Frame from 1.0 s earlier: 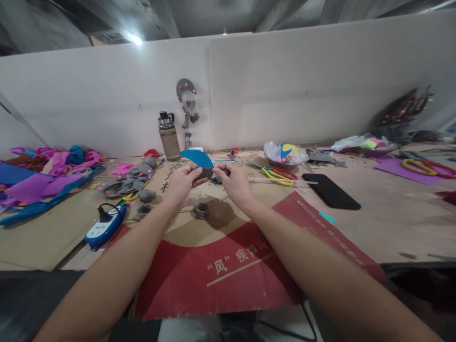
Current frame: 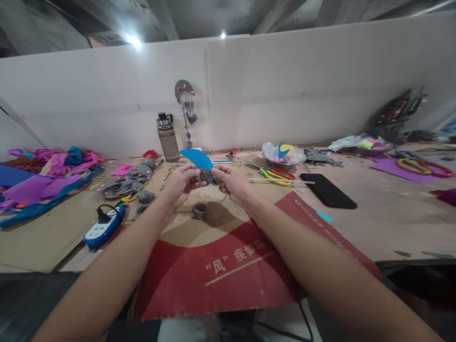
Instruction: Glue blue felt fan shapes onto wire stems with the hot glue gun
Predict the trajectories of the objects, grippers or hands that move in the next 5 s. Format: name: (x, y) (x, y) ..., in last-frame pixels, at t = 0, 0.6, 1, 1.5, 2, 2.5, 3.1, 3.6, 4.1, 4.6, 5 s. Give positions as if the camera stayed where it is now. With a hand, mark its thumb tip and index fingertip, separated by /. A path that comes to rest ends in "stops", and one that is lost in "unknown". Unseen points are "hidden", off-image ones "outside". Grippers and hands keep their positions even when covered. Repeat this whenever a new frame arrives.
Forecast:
blue felt crescent partly wrapped in grey yarn: (199, 163) (196, 163) (203, 165) (189, 163) (174, 158) (176, 160) (176, 161) (185, 165) (189, 165) stops
blue hot glue gun: hidden hidden hidden (225, 177) (225, 177) (226, 181) (225, 156) (217, 169) (215, 172) stops
left hand: (202, 171)/(199, 169) (198, 169)/(194, 170) (204, 171)/(202, 172) (193, 168)/(190, 171) (180, 163)/(176, 165) (181, 164)/(178, 167) (181, 166)/(179, 170) (190, 170)/(188, 175) (192, 172)/(192, 174) stops
right hand: (211, 170)/(213, 173) (209, 174)/(208, 175) (211, 175)/(213, 179) (207, 180)/(208, 182) (209, 207)/(204, 190) (226, 185)/(232, 187) (224, 172)/(226, 164) (216, 183)/(214, 178) (214, 185)/(213, 181) stops

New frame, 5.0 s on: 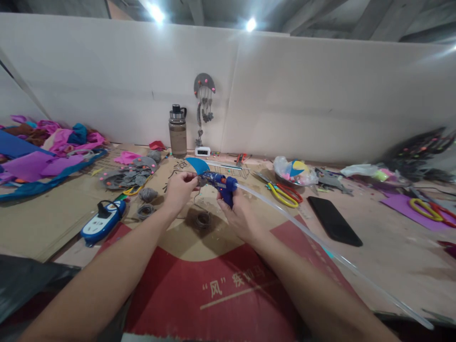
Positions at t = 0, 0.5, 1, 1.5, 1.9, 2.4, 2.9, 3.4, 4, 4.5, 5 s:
blue felt crescent partly wrapped in grey yarn: (199, 168) (197, 167) (196, 166) (193, 165) (195, 165) (202, 168) (204, 170) (205, 170) (208, 170) (205, 168) (215, 174)
blue hot glue gun: (224, 184) (226, 183) (228, 182) (233, 178) (233, 191) (223, 192) stops
left hand: (201, 177)/(199, 178) (200, 175)/(198, 177) (199, 173)/(195, 177) (197, 171)/(193, 175) (197, 172)/(195, 173) (197, 176)/(198, 174) (205, 177)/(202, 177) (206, 177)/(200, 178) (206, 177)/(204, 175) (204, 175)/(204, 174) (219, 187)/(214, 179)
right hand: (221, 198)/(221, 193) (224, 197)/(223, 192) (226, 196)/(225, 191) (228, 192)/(229, 188) (239, 189)/(244, 192) (201, 184)/(207, 181) (218, 178)/(220, 180) (219, 178)/(220, 182) (221, 177)/(225, 182) (218, 179)/(221, 183) (219, 177)/(219, 181)

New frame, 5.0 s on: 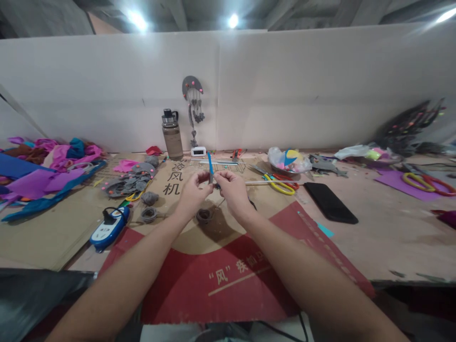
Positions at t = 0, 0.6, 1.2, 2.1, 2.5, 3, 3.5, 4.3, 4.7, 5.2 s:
blue felt crescent partly wrapped in grey yarn: (211, 171) (216, 170) (206, 167) (198, 166) (196, 164) (191, 163) (190, 162) (186, 158) (193, 164) (193, 166)
blue hot glue gun: (219, 187) (219, 187) (219, 187) (219, 187) (219, 187) (219, 187) (219, 187) (235, 174) (229, 154) (203, 119)
small ball of grey yarn: (204, 216) (204, 216) (204, 216) (204, 216) (204, 216) (204, 216) (204, 216) (191, 208) stops
left hand: (215, 183)/(211, 176) (208, 176)/(205, 176) (198, 171)/(196, 173) (190, 170)/(190, 172) (187, 169)/(187, 171) (184, 168)/(183, 170) (183, 168)/(182, 169) (180, 165)/(179, 167) (185, 169)/(185, 171) (187, 169)/(186, 172)
right hand: (215, 174)/(215, 178) (214, 176)/(215, 178) (209, 180)/(212, 185) (226, 170)/(230, 174) (229, 172)/(232, 174) (224, 173)/(229, 179) (227, 169)/(230, 180) (238, 185)/(241, 178) (228, 167)/(234, 159) (196, 141)/(209, 127)

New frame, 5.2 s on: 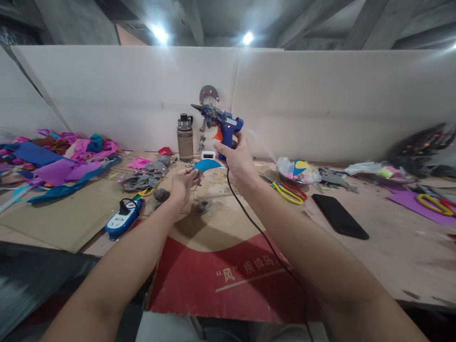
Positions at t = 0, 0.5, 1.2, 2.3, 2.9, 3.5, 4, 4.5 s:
blue felt crescent partly wrapped in grey yarn: (205, 166) (210, 169) (210, 173) stops
blue hot glue gun: (224, 123) (240, 170) (232, 177) stops
left hand: (200, 169)/(198, 171) (204, 171)/(203, 172) (210, 175)/(208, 178) stops
right hand: (214, 142)/(226, 130) (236, 183)/(234, 177) (231, 190)/(229, 185) (230, 191)/(228, 183) stops

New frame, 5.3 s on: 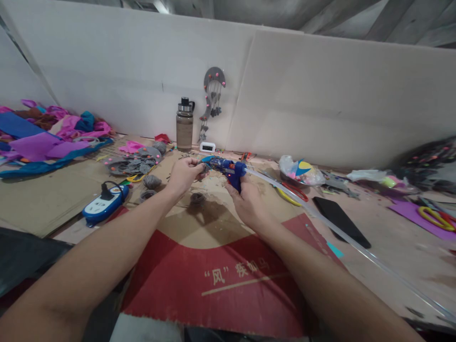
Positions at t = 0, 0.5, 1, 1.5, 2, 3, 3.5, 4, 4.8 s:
blue felt crescent partly wrapped in grey yarn: (207, 161) (207, 160) (207, 158) (206, 154) (216, 160) (224, 164) stops
blue hot glue gun: (231, 170) (231, 170) (232, 170) (235, 170) (227, 183) (224, 182) (224, 182) (224, 182) hidden
left hand: (207, 165)/(205, 167) (206, 162)/(203, 164) (203, 160)/(200, 162) (199, 156)/(195, 158) (207, 162)/(205, 163) (217, 166)/(214, 167) (215, 163)/(212, 167) (214, 164)/(214, 167) (228, 180)/(224, 175)
right hand: (229, 183)/(227, 174) (229, 184)/(228, 173) (229, 184)/(228, 173) (231, 182)/(230, 179) (231, 183)/(235, 184) (228, 170)/(229, 175) stops

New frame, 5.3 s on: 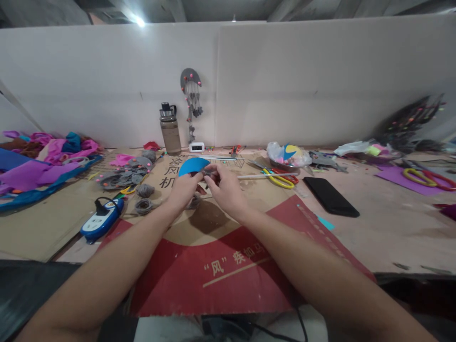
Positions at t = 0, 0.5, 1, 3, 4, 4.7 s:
blue felt crescent partly wrapped in grey yarn: (195, 167) (197, 167) (204, 164) (183, 150) (186, 155) (189, 155)
blue hot glue gun: hidden hidden hidden hidden (224, 155) (217, 162)
left hand: (207, 172)/(210, 173) (210, 172)/(209, 168) (207, 171)/(203, 172) (185, 156)/(183, 157) (189, 160)/(187, 165) (193, 164)/(193, 167)
right hand: (208, 177)/(205, 171) (213, 171)/(213, 166) (214, 171)/(215, 172) unknown

